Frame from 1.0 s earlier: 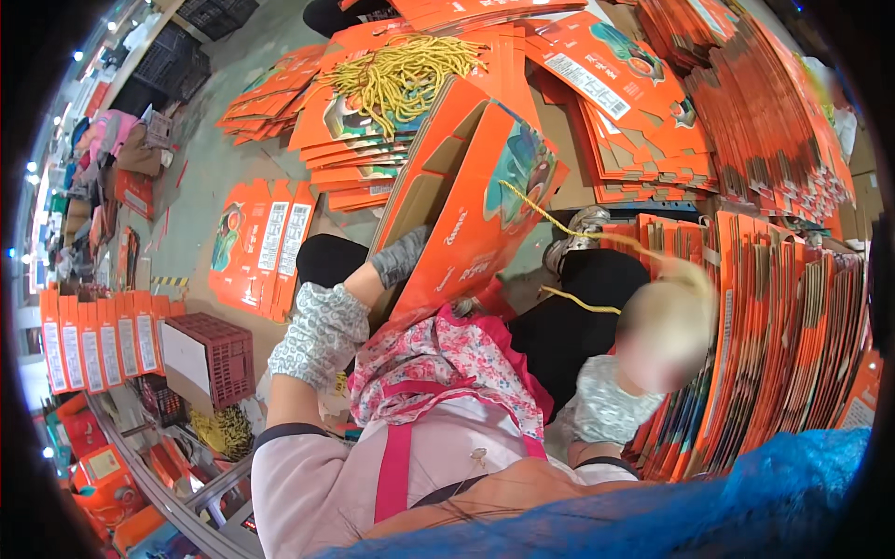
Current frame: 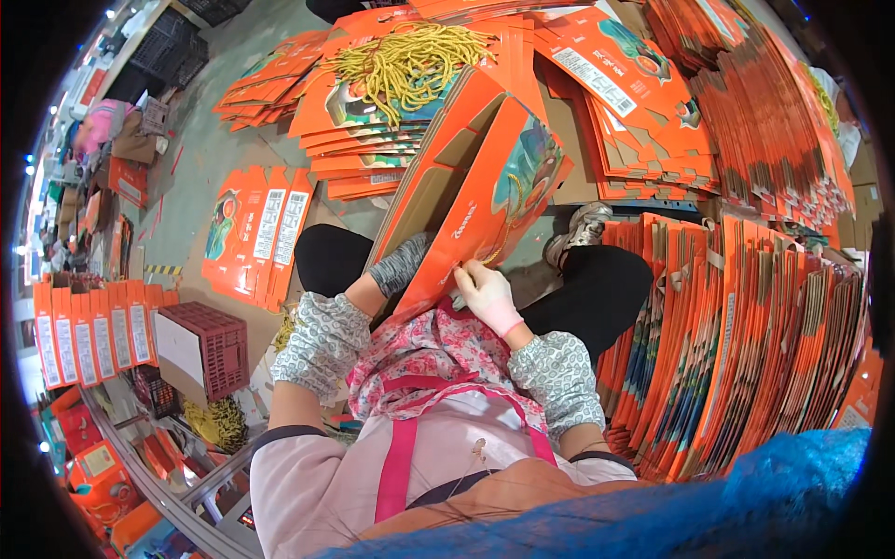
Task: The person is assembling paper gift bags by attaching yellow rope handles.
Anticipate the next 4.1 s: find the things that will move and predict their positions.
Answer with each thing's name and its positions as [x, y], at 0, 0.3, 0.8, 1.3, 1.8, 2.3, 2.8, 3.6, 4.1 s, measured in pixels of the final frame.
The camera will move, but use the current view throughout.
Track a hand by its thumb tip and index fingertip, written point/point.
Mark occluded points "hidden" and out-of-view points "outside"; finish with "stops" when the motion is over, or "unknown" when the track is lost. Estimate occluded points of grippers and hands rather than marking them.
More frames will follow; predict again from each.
orange printed gift bag: [482, 207] [483, 207] [483, 208] [482, 196] [499, 203] [504, 200] [503, 187] [524, 86] [494, 190]
yellow rope handle: [506, 235] [506, 237] [505, 239] [505, 227] [516, 238] [513, 238] [542, 225] hidden hidden
left hand: [450, 265]/[462, 253] [453, 264]/[465, 253] [453, 262]/[463, 257] [450, 268]/[456, 260] [458, 262]/[461, 250] [454, 240]/[461, 224] [494, 130]/[478, 105] [457, 167]/[464, 157] [419, 240]/[449, 228]
right hand: [463, 270]/[469, 277] [472, 266]/[474, 272] [470, 269]/[470, 276] [468, 260]/[473, 265] [472, 264]/[475, 265] [501, 256]/[494, 269] [516, 273]/[520, 255] [527, 285]/[522, 293] [601, 180]/[588, 179]

